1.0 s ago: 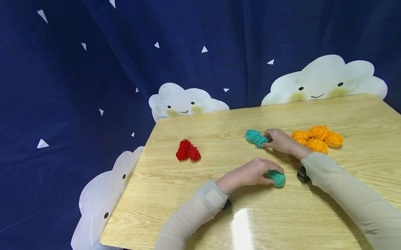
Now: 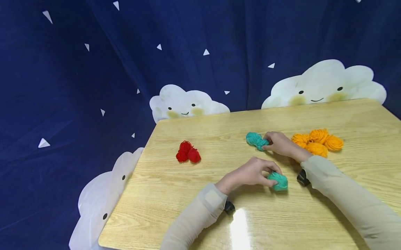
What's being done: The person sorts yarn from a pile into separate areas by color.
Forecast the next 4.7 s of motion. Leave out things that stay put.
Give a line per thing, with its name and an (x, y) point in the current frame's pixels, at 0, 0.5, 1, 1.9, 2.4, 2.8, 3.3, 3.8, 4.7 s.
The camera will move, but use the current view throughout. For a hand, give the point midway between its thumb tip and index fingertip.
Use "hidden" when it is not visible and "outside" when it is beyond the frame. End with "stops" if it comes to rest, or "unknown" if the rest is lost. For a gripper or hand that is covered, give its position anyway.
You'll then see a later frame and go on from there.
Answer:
teal yarn ball: (278, 181) (276, 175) (275, 174) (270, 170) (262, 166) (255, 161) (248, 157) (245, 154) (246, 151)
left hand: (279, 180) (277, 173) (275, 171) (270, 167) (263, 163) (256, 158) (249, 154) (247, 151) (247, 148)

